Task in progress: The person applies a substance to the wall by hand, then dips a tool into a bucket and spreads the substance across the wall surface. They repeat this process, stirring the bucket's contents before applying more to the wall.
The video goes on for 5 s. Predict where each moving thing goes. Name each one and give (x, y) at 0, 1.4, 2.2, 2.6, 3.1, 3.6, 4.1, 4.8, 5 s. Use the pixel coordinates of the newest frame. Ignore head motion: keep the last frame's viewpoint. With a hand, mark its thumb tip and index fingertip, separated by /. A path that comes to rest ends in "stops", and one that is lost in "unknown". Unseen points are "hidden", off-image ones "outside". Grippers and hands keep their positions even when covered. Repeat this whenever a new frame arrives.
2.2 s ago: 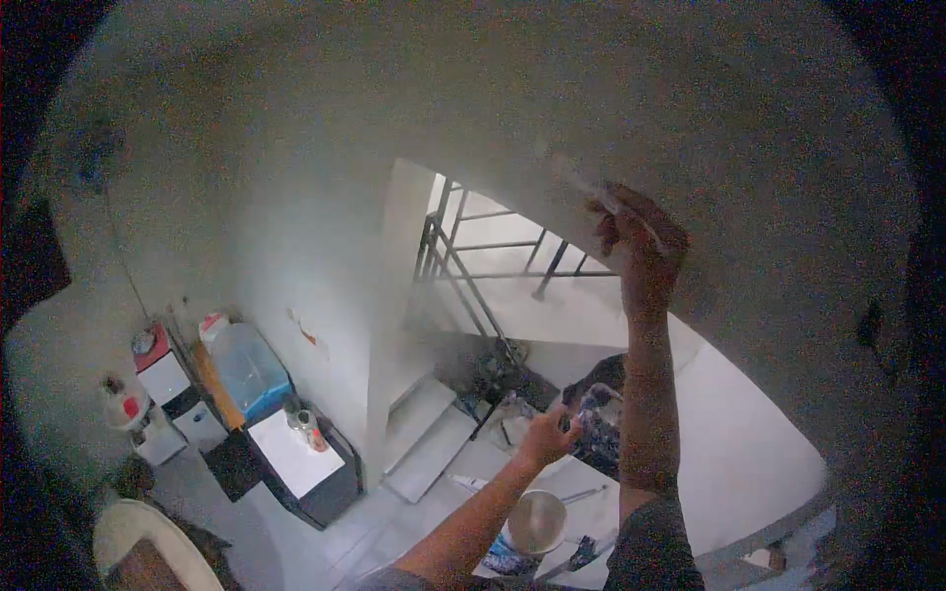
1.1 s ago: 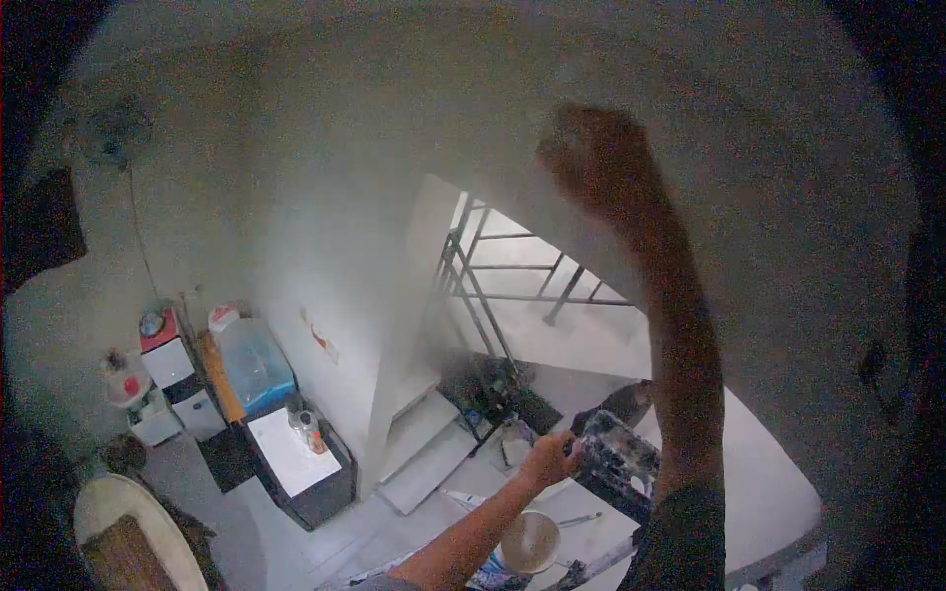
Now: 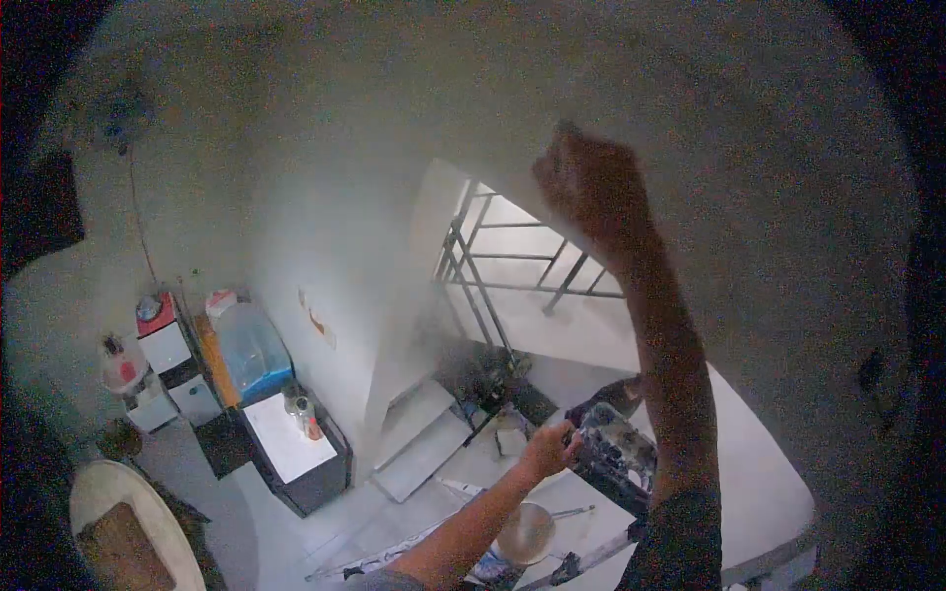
white-handled paintbrush: (569, 133) (514, 215) (517, 121) (524, 82) (553, 36) (542, 34) (543, 44) (550, 150) (505, 213)
right hand: (538, 168)/(558, 153) (494, 244)/(503, 235) (512, 119)/(533, 85) (513, 84)/(535, 67) (540, 51)/(559, 45) (524, 43)/(543, 17) (525, 51)/(540, 32) (517, 180)/(525, 158) (498, 220)/(503, 201)

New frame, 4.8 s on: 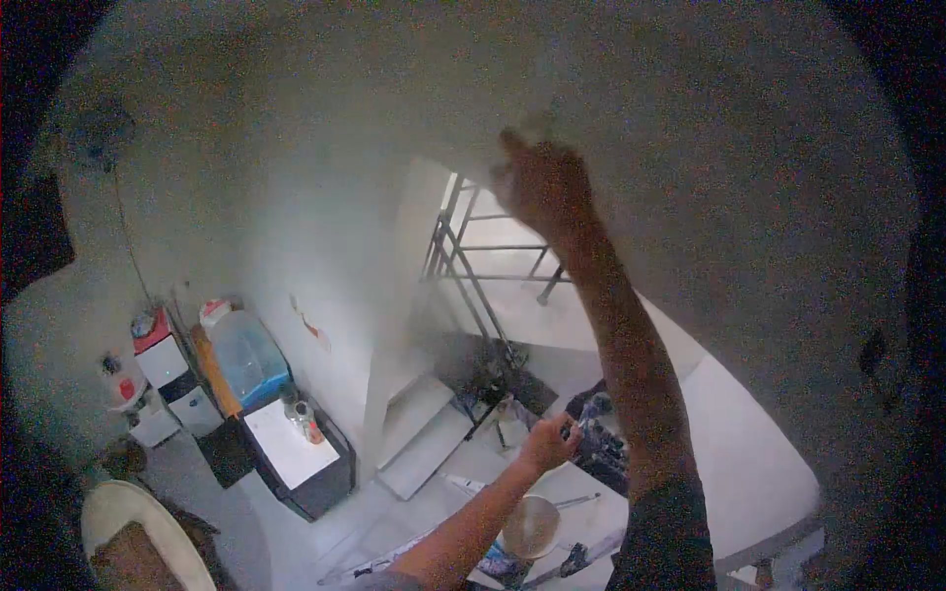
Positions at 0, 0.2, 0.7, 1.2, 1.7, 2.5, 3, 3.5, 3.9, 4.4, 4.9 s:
white-handled paintbrush: (532, 140) (488, 210) (534, 154) (523, 152) (509, 159) (501, 179) (502, 199) (466, 192) (529, 91) (551, 49) (536, 41)
right hand: (499, 174)/(506, 151) (481, 218)/(485, 197) (531, 176)/(537, 169) (490, 197)/(500, 171) (477, 197)/(492, 171) (475, 203)/(487, 180) (469, 228)/(481, 207) (463, 196)/(472, 176) (505, 103)/(520, 81) (525, 63)/(535, 45) (504, 57)/(523, 35)

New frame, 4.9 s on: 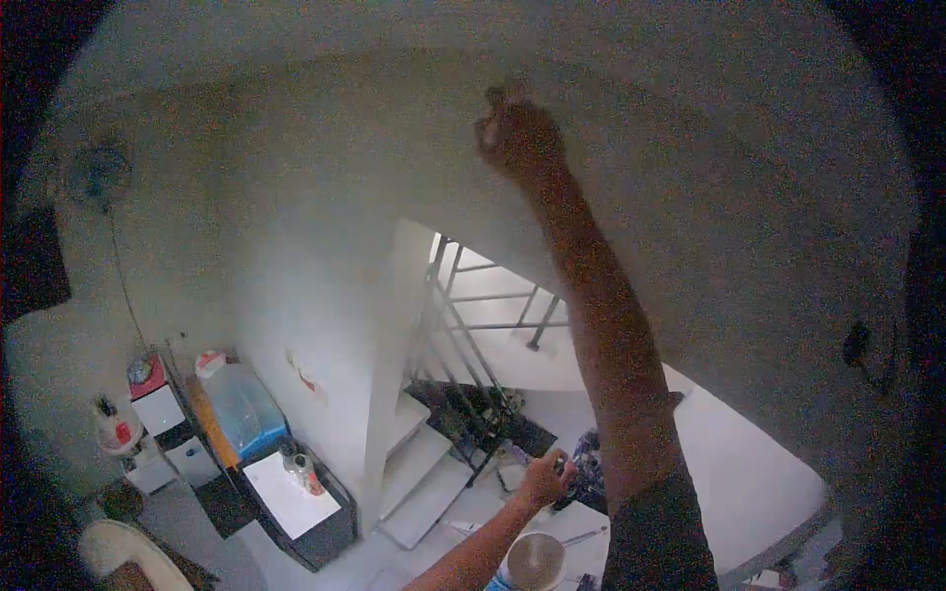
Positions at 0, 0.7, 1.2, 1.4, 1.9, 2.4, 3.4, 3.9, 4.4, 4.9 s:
white-handled paintbrush: (503, 106) (488, 171) (519, 185) (501, 167) (478, 372) (596, 556) (565, 563) (571, 576) (573, 572) (605, 501)
right hand: (475, 125)/(491, 101) (461, 194)/(472, 173) (484, 207)/(489, 192) (494, 169)/(504, 150) (480, 379)/(486, 350) (620, 555)/(609, 555) (565, 561)/(560, 565) (593, 576)/(579, 577) (601, 576)/(583, 574) (647, 521)/(632, 510)

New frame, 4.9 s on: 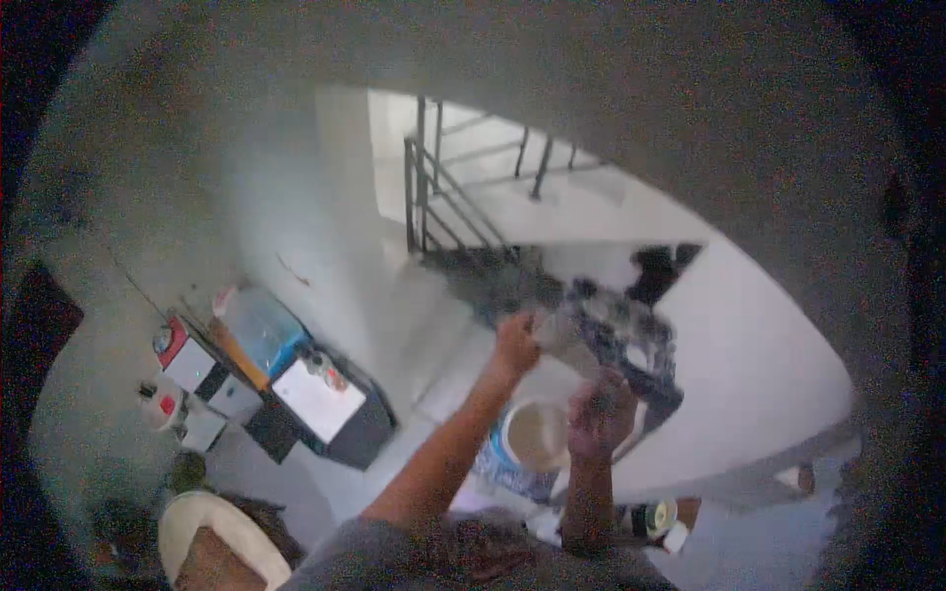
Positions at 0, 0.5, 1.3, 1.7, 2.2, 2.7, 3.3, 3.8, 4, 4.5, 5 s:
white-handled paintbrush: (576, 355) outside outside outside outside outside outside outside outside outside hidden
right hand: (630, 384)/(611, 368) outside outside outside outside (335, 7)/outside (304, 30)/(310, 11) (272, 68)/(279, 64) (282, 2)/outside outside outside

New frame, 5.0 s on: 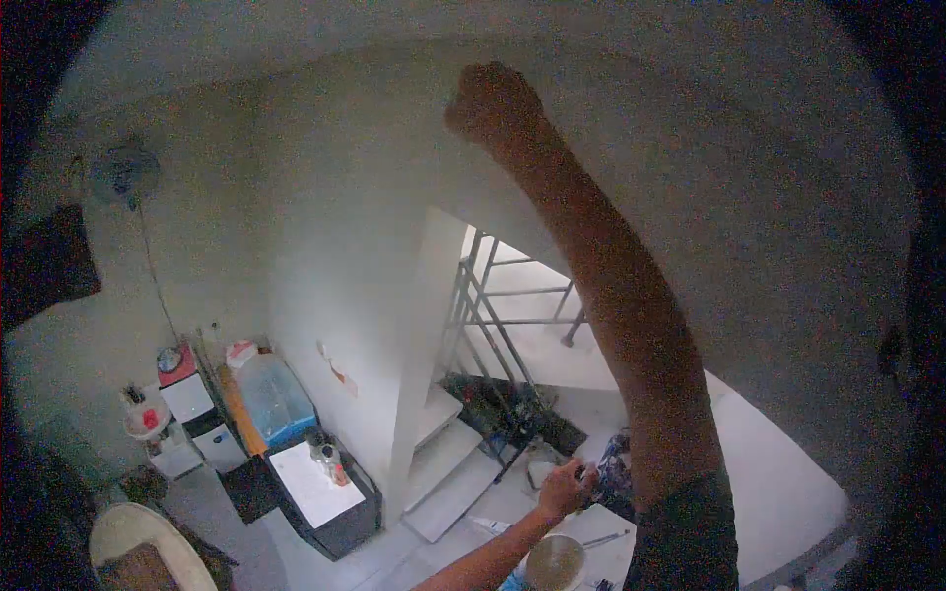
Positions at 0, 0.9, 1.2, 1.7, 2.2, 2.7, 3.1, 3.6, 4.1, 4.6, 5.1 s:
white-handled paintbrush: hidden hidden hidden hidden hidden (500, 122) (496, 136) (491, 154) (486, 173) (507, 163) (507, 197)
right hand: (453, 94)/(472, 87) (464, 97)/(477, 92) (470, 89)/(483, 89) (451, 96)/(475, 97) (450, 100)/(471, 102) (446, 163)/(458, 161) (444, 178)/(456, 181) (466, 151)/(481, 149) (463, 185)/(486, 192) (465, 208)/(484, 202) (462, 242)/(481, 236)

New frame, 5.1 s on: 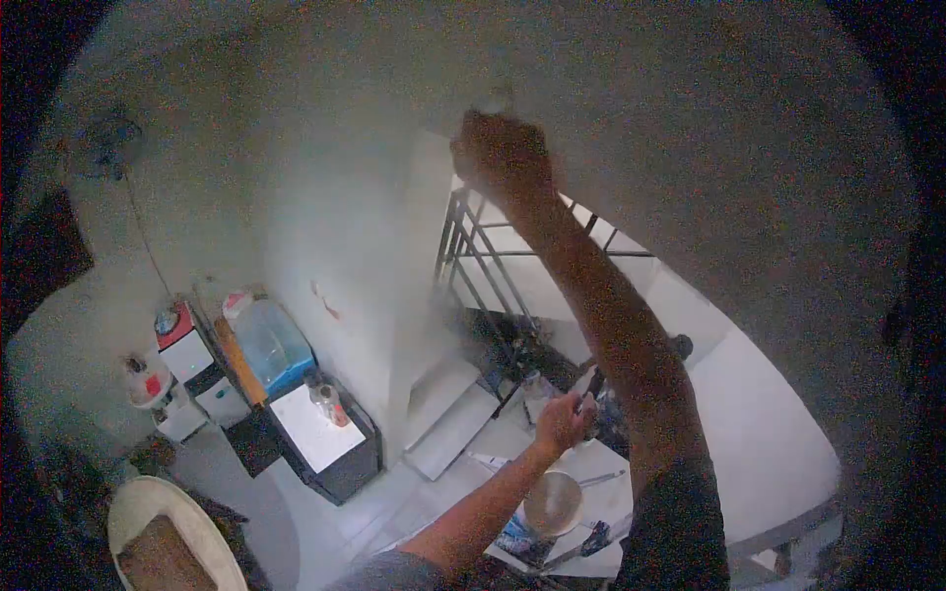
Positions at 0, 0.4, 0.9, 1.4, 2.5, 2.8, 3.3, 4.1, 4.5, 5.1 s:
white-handled paintbrush: (498, 106) (565, 373) (566, 501) (555, 510) (593, 529) (580, 531) (557, 501) (572, 507) stops
left hand: (592, 398)/(579, 403) (590, 406)/(579, 396) (573, 406)/(574, 392) (573, 403)/(571, 394) (571, 386)/(568, 399) (585, 410)/(580, 393) (578, 394)/(575, 400) (580, 399)/(574, 398) (586, 394)/(573, 400) (587, 394)/(576, 405)
right hand: (452, 150)/(472, 146) (578, 410)/(581, 392) (572, 506)/(565, 505) (554, 511)/(551, 511) (589, 532)/(587, 526) (573, 535)/(574, 527) (549, 502)/(553, 499) (573, 514)/(570, 511) (579, 521)/(572, 526) (576, 516)/(573, 520)

